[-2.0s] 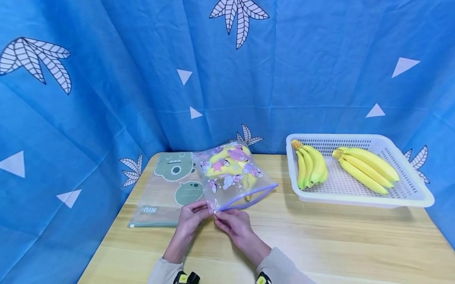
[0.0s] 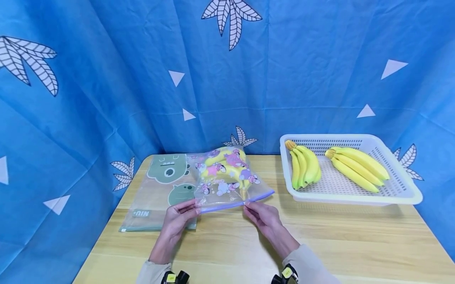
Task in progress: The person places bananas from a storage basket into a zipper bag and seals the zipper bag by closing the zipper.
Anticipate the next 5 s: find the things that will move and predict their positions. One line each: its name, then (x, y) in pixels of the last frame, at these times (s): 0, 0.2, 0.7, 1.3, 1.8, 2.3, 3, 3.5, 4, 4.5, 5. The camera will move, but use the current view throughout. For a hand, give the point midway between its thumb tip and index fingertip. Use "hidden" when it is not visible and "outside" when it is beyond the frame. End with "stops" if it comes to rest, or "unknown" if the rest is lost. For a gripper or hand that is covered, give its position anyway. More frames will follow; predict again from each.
pink cartoon bag with purple zipper: (228, 179) (228, 179) (226, 178) (225, 178) (224, 177) (224, 177) (224, 176) (222, 175) (228, 175) (248, 177) (252, 173)
left hand: (195, 207) (198, 207) (208, 201) (203, 200) (203, 197) (211, 200) (217, 199) (213, 197) (219, 197) (238, 192) (239, 190)
right hand: (244, 204) (244, 204) (239, 205) (236, 205) (234, 206) (235, 200) (233, 203) (243, 202) (259, 205) (277, 210) (280, 206)

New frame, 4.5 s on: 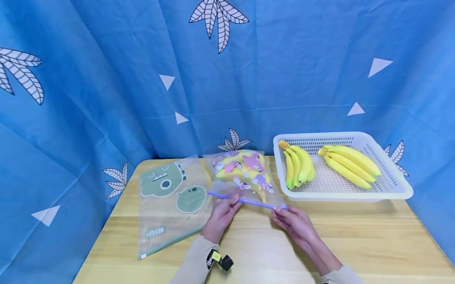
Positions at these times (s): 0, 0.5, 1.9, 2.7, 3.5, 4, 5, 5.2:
green cartoon zipper bag: (173, 205) (173, 205) (172, 191) (165, 184) (174, 183) (177, 164) (178, 152) (199, 146)
left hand: (233, 194) (235, 192) (176, 222) (143, 197) (144, 185) (148, 165) (170, 160) (194, 162)
right hand: (273, 211) (276, 207) (310, 195) stops

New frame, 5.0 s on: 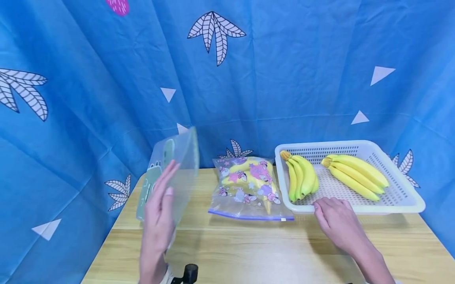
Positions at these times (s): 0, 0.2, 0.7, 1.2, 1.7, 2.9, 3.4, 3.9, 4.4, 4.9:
green cartoon zipper bag: (171, 181) (190, 180) (209, 187) (206, 190) (204, 196) (217, 189) (203, 175) (209, 179) (215, 179) (213, 180)
left hand: (169, 176) (194, 176) (215, 182) (188, 173) (187, 172) (194, 191) (186, 172) (191, 174) (204, 175) (202, 174)
right hand: (312, 207) (313, 208) (273, 200) (238, 203) (233, 219) (242, 196) (232, 204) (232, 205) (236, 198) (242, 203)

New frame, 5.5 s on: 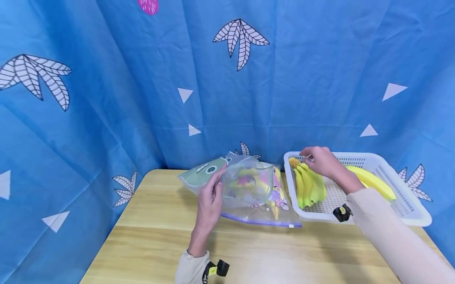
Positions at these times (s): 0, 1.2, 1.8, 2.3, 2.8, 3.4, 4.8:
bunch of bananas: (309, 185) (317, 188) (321, 191) (322, 180) (329, 180) (298, 194) (274, 196)
left hand: (221, 174) (222, 176) (221, 175) (220, 176) (223, 176) (229, 179) (238, 187)
right hand: (300, 157) (307, 162) (326, 174) (341, 171) (364, 174) (329, 184) (292, 168)

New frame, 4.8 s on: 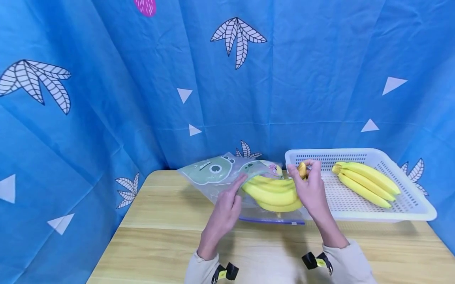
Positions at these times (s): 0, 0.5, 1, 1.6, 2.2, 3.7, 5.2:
green cartoon zipper bag: (222, 179) (222, 177) (223, 178) (221, 184) (220, 184) (211, 183) (214, 184)
bunch of bananas: (274, 193) (263, 193) (256, 187) (240, 193) (241, 197) (212, 178) (207, 177)
left hand: (239, 186) (229, 182) (229, 184) (217, 200) (216, 205) (206, 210) (206, 202)
right hand: (292, 165) (276, 183) (261, 199) (246, 205) (255, 203) (228, 183) (313, 164)

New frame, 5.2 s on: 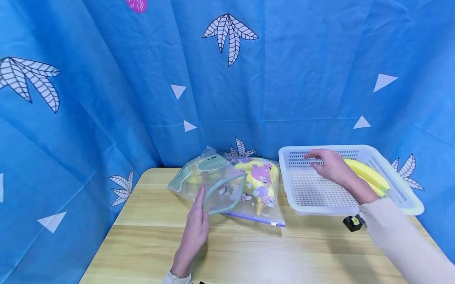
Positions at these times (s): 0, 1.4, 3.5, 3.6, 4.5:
bunch of bananas: (365, 177) (354, 182) (320, 169) (318, 168) (300, 158)
right hand: (306, 161) (333, 166) (341, 168) unknown

